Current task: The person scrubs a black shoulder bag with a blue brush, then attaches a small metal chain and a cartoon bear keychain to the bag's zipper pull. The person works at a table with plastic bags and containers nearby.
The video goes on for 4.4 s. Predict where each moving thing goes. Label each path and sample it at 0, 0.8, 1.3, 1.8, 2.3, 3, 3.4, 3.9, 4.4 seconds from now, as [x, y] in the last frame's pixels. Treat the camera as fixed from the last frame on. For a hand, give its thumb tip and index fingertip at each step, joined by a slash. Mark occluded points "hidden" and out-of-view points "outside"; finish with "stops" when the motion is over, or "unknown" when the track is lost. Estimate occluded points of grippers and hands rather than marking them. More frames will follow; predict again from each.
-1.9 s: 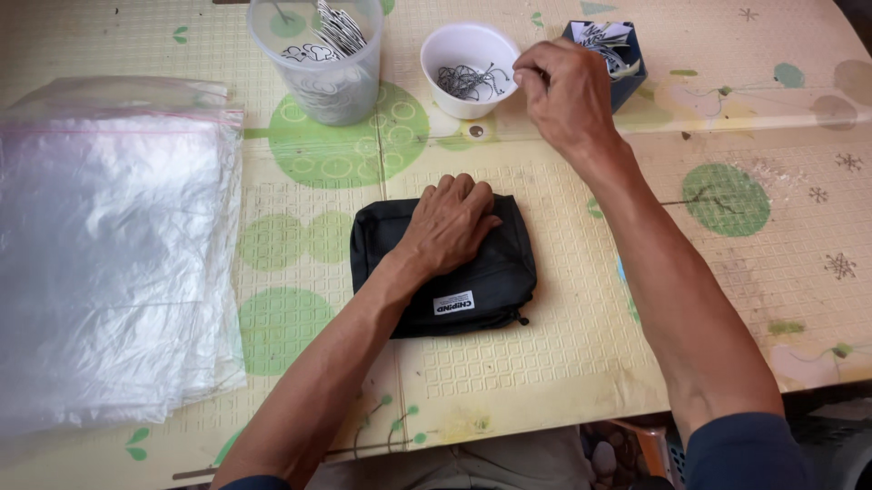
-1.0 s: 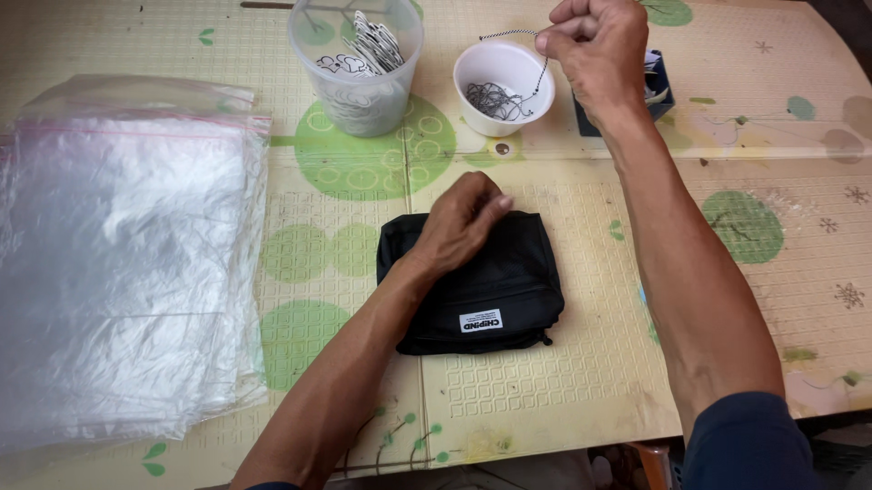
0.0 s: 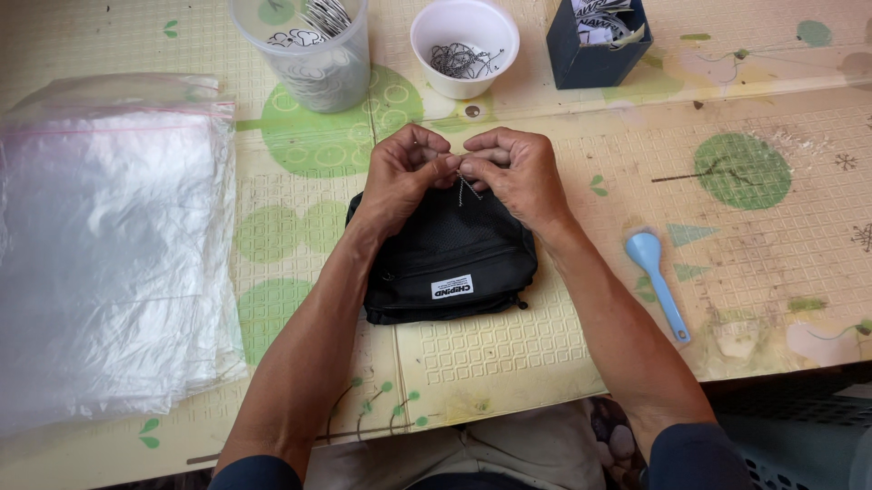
small metal ball chain: [463, 181] [458, 175] [465, 175] [465, 180] [466, 185] [452, 164] [514, 189] [576, 301] [536, 291]
left hand: [459, 158]/[448, 146] [448, 152]/[435, 137] [453, 161]/[448, 134] [456, 166]/[450, 138] [456, 166]/[449, 142] [451, 153]/[444, 136] [474, 189]/[473, 165] [516, 309]/[526, 309] [506, 300]/[510, 291]
right hand: [461, 164]/[467, 148] [456, 168]/[459, 160] [463, 168]/[466, 157] [460, 174]/[462, 163] [457, 179]/[459, 165] [455, 157]/[451, 162] [502, 187]/[507, 187] [561, 291]/[564, 293] [533, 291]/[535, 294]

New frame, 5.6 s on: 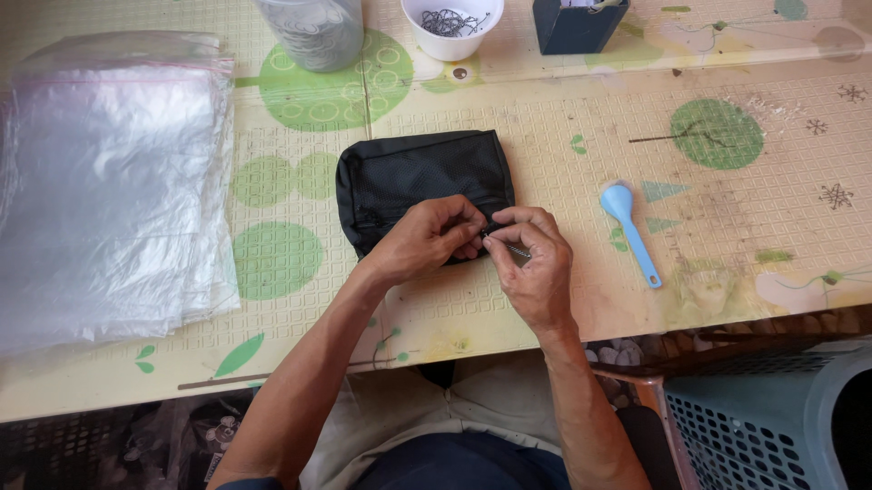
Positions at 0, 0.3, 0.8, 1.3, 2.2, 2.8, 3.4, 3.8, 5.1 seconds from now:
small metal ball chain: [501, 244] [499, 243] [473, 229] [477, 230] [477, 229] [495, 239] [500, 236] [500, 236] [489, 218]
cartoon bear keychain tag: hidden hidden hidden hidden hidden hidden hidden outside [430, 198]
left hand: [477, 230]/[485, 232] [477, 234]/[481, 236] [476, 228]/[475, 233] [475, 226]/[475, 233] [473, 223]/[473, 218] [467, 210]/[459, 209] outside outside [429, 201]/[433, 203]
right hand: [489, 237]/[492, 238] [487, 235]/[493, 237] [481, 240]/[474, 230] [483, 232]/[479, 234] [482, 227]/[477, 233] [477, 226]/[476, 230] [481, 225]/[481, 232] [481, 227]/[479, 231] [472, 214]/[470, 216]

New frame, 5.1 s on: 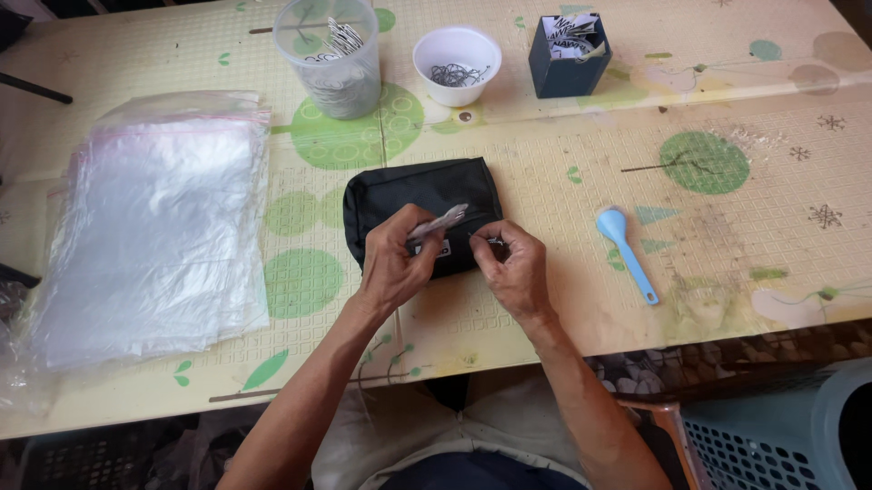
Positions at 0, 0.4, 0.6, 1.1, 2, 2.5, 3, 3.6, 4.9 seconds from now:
cartoon bear keychain tag: [437, 223] [447, 236] [448, 240] [452, 242] [454, 248] [455, 247] [468, 223] [466, 228] [463, 230]
left hand: [437, 226]/[440, 227] [452, 241]/[452, 246] [458, 245]/[458, 243] [458, 243]/[466, 235] [457, 244]/[465, 239] [462, 240]/[458, 215] [478, 238]/[472, 241] [477, 263]/[477, 242] [473, 245]/[474, 240]

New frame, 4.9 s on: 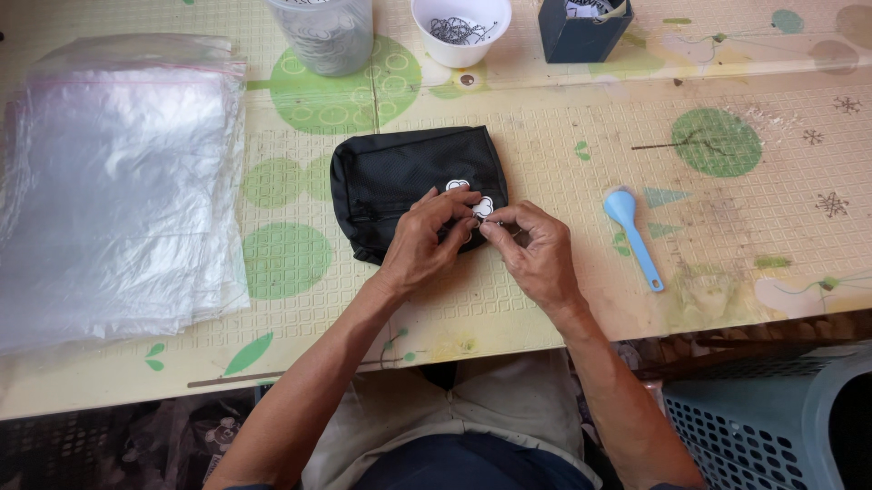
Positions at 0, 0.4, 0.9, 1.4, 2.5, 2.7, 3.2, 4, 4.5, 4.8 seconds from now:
small metal ball chain: [488, 222] [478, 219] stops

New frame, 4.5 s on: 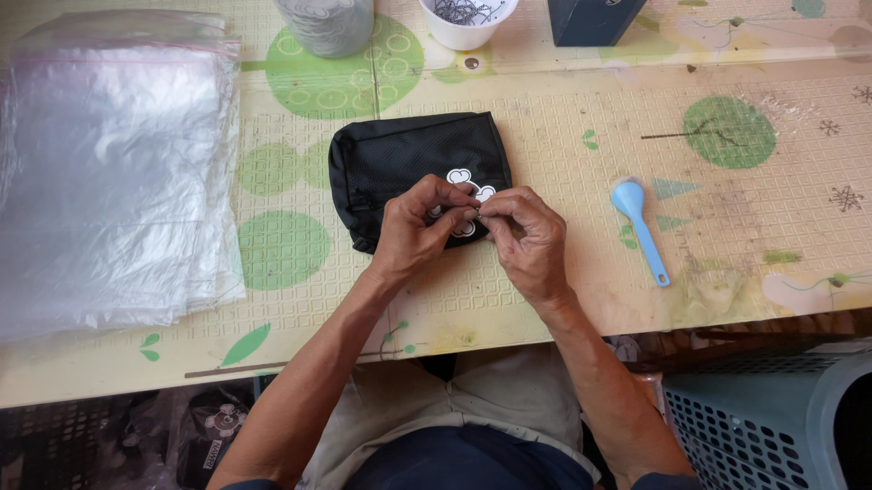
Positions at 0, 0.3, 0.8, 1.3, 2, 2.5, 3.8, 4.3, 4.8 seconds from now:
small metal ball chain: [477, 212] [478, 211] [477, 206] [486, 211] [492, 211] [487, 213] [489, 225] [493, 203] [491, 200]
left hand: [475, 213]/[470, 204] [476, 211]/[471, 202] [473, 208]/[469, 200] [484, 227]/[473, 189] [482, 223]/[480, 187] [478, 222]/[482, 208] [482, 231]/[472, 163] [477, 230]/[468, 178] [471, 228]/[466, 189]
right hand: [482, 206]/[481, 211] [483, 209]/[483, 213] [478, 211]/[480, 211] [490, 211]/[492, 211] [501, 210]/[504, 213] [501, 208]/[495, 203] [500, 223]/[497, 226] [499, 197]/[498, 197] [487, 195]/[485, 196]

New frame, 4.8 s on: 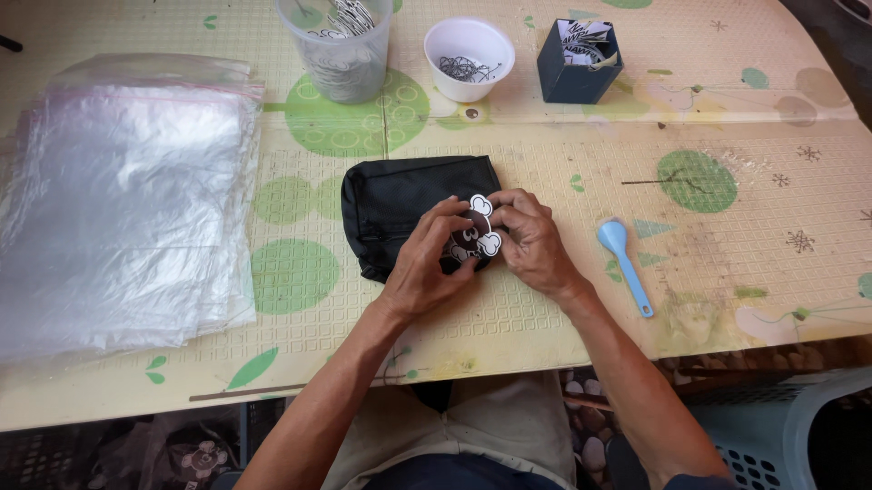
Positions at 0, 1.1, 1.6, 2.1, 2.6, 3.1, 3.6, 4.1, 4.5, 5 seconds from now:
small metal ball chain: [492, 234] [490, 249] [485, 254] [486, 259] [483, 254] [479, 247] [481, 247] [479, 251] [475, 248] [482, 240]
left hand: [474, 259]/[471, 224] [481, 266]/[483, 222] [486, 264]/[476, 211] [488, 265]/[473, 214] [478, 263]/[455, 219] [457, 236]/[448, 195] [457, 228]/[457, 209] [455, 227]/[448, 201] [454, 223]/[459, 202] [469, 220]/[456, 192]
right hand: [488, 230]/[487, 231] [500, 249]/[495, 236] [491, 253]/[486, 245] [495, 265]/[499, 268] [494, 266]/[502, 278] [488, 244]/[480, 248] [500, 232]/[509, 230] [489, 232]/[488, 219] [493, 227]/[488, 212] [496, 220]/[501, 200]

